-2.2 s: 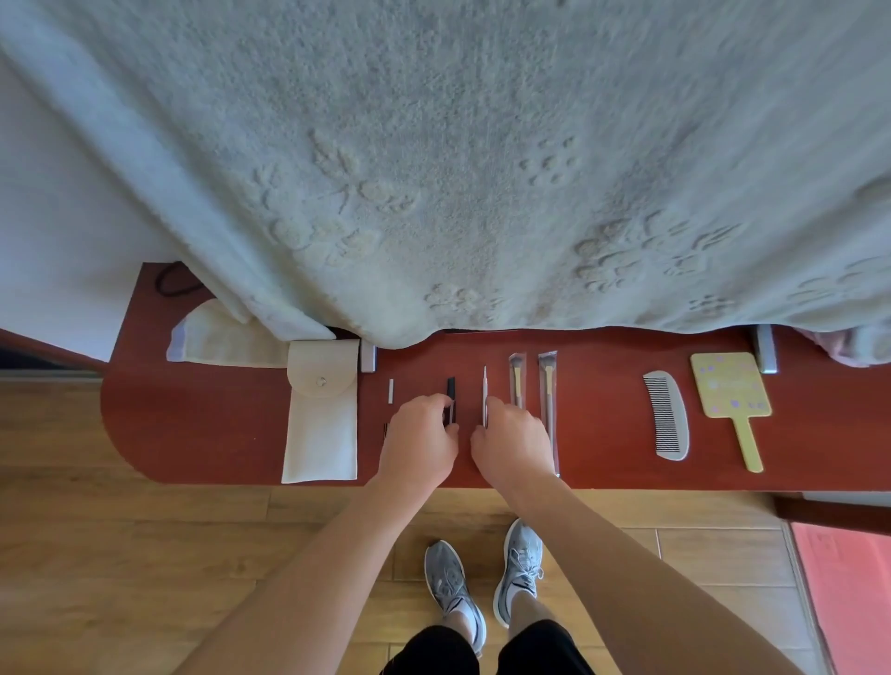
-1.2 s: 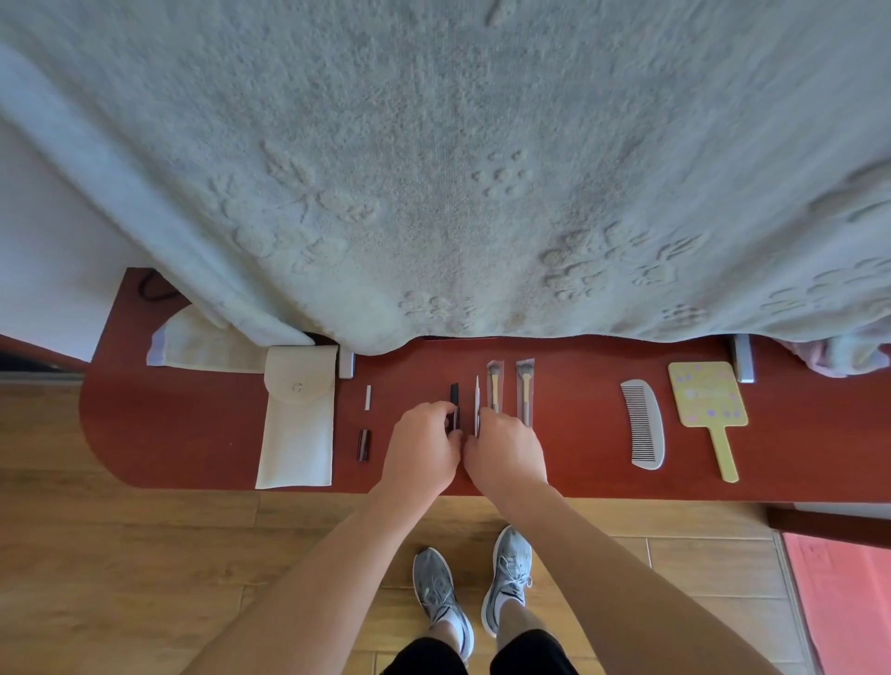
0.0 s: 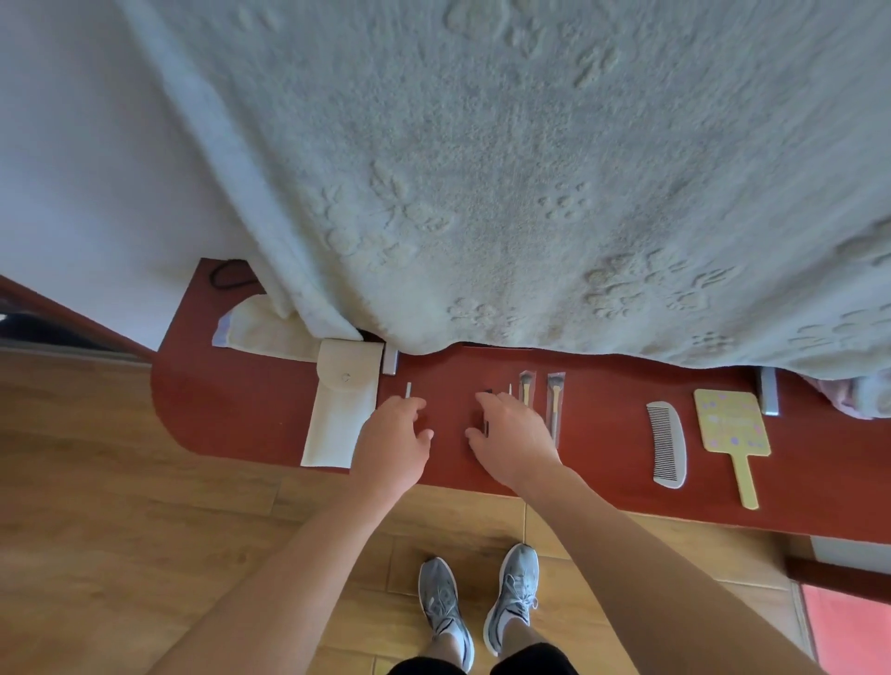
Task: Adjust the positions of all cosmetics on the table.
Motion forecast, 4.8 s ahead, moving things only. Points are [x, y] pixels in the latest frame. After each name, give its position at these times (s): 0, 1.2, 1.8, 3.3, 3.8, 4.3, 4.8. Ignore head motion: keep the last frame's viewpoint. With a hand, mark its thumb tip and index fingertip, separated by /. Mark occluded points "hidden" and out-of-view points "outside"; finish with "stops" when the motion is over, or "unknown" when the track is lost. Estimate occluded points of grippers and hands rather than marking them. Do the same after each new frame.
small white cap: [408, 392] [410, 393] [461, 398] [472, 403] stops
short dark cap: hidden [401, 435] [452, 446] [465, 451] stops
left hand: [431, 423]/[424, 391] [407, 443]/[410, 408] [458, 453]/[462, 418] [464, 455]/[466, 412] [409, 420]/[380, 395] [378, 415]/[334, 403] [377, 429]/[333, 400]
right hand: [470, 421]/[476, 393] [408, 403]/[413, 384] [456, 409]/[461, 382] [466, 411]/[471, 377] [500, 403]/[504, 368] [558, 440]/[564, 396] [567, 467]/[577, 412]

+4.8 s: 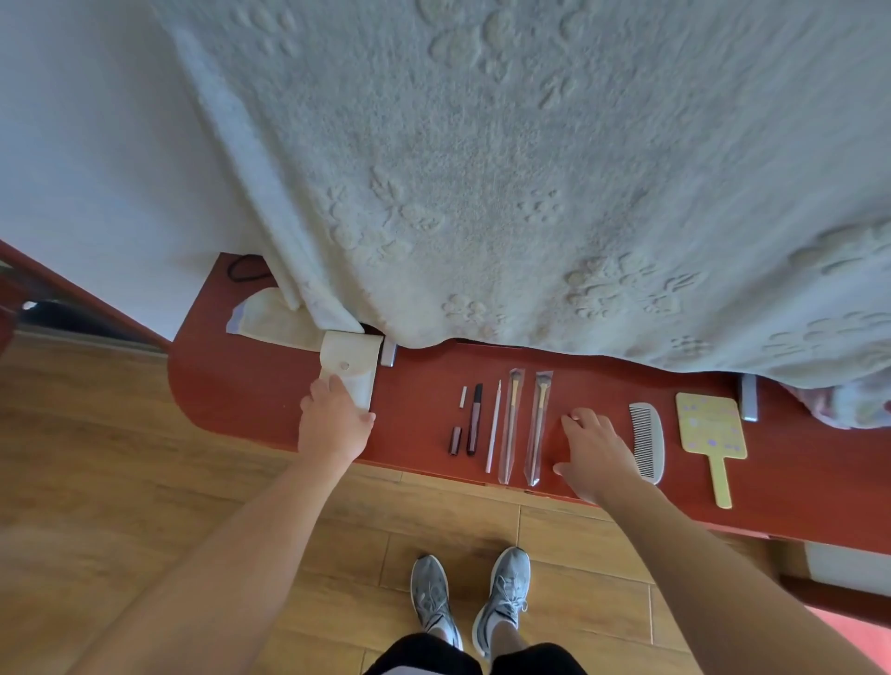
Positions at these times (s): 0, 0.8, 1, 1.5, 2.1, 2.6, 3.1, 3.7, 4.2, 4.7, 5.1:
cream brush pouch: [345, 387] [358, 401] [378, 411] [417, 401] stops
left hand: [373, 416]/[334, 386] [376, 425]/[341, 395] [395, 435]/[362, 403] [433, 422]/[402, 387] [441, 413]/[411, 386] [438, 411]/[410, 387] [439, 413]/[411, 387] [497, 407]/[476, 369] [638, 438]/[622, 393] [675, 463]/[664, 428] [674, 463]/[661, 430]
right hand: [550, 459]/[563, 409] [550, 458]/[564, 408] [550, 459]/[563, 408] [551, 457]/[563, 407] [551, 455]/[564, 405] [551, 455]/[564, 406] [551, 456]/[564, 405] [601, 448]/[620, 409] [709, 463]/[724, 442] [719, 469]/[723, 441] [722, 471]/[717, 449]

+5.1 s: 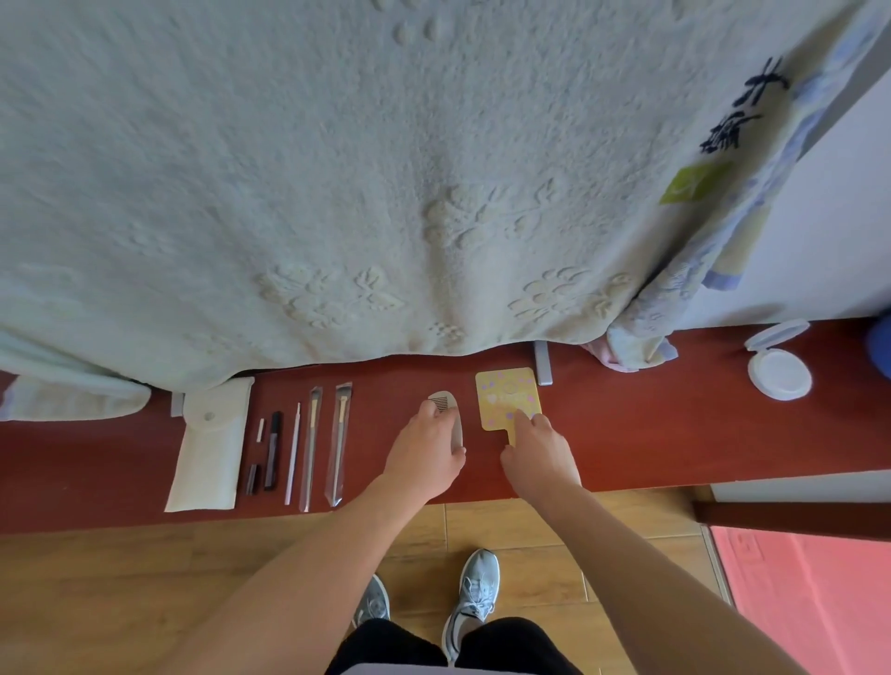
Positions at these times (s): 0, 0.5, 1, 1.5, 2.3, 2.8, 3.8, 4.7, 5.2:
white comb: [448, 429] [400, 429] [374, 426] [372, 426] [373, 427] [373, 428] hidden [370, 431] [370, 431]
yellow hand mirror: [510, 404] [463, 404] [427, 404] stops
left hand: [467, 447]/[458, 416] [413, 443]/[404, 419] [387, 442]/[380, 406] [384, 441]/[377, 405] [384, 443]/[379, 405] [387, 443]/[380, 405] [382, 427]/[379, 394] [603, 468]/[588, 410] [705, 425]/[690, 371]
right hand: [514, 443]/[515, 420] [465, 443]/[473, 416] [426, 440]/[436, 411] [418, 439]/[428, 409] [421, 439]/[432, 408] [421, 439]/[431, 409] [429, 442]/[441, 420] [702, 487]/[713, 442] [815, 442]/[836, 410]

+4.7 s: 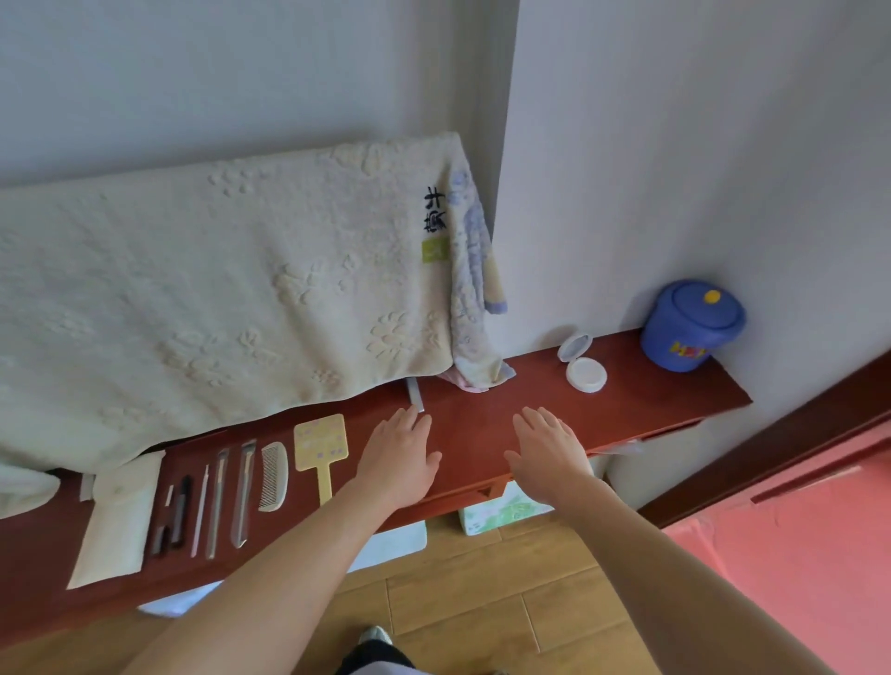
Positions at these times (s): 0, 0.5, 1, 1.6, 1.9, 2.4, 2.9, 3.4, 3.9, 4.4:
open white round compact: [585, 370] [585, 370] [585, 370] [583, 371] [582, 371] [567, 377] [491, 413] [428, 430] [394, 431] [389, 434]
left hand: [439, 446]/[428, 409] [513, 406]/[501, 373] [559, 379]/[537, 351] [565, 408]/[536, 378] [565, 408]/[537, 377] [546, 419]/[520, 387] [462, 455]/[439, 423] [402, 471]/[383, 441] [384, 480]/[368, 450] [381, 484]/[367, 453]
right hand: [505, 443]/[513, 414] [582, 403]/[595, 381] [606, 367]/[617, 342] [578, 388]/[592, 357] [577, 389]/[591, 361] [561, 394]/[575, 367] [482, 432]/[499, 401] [416, 452]/[437, 417] [381, 453]/[405, 418] [379, 459]/[400, 420]

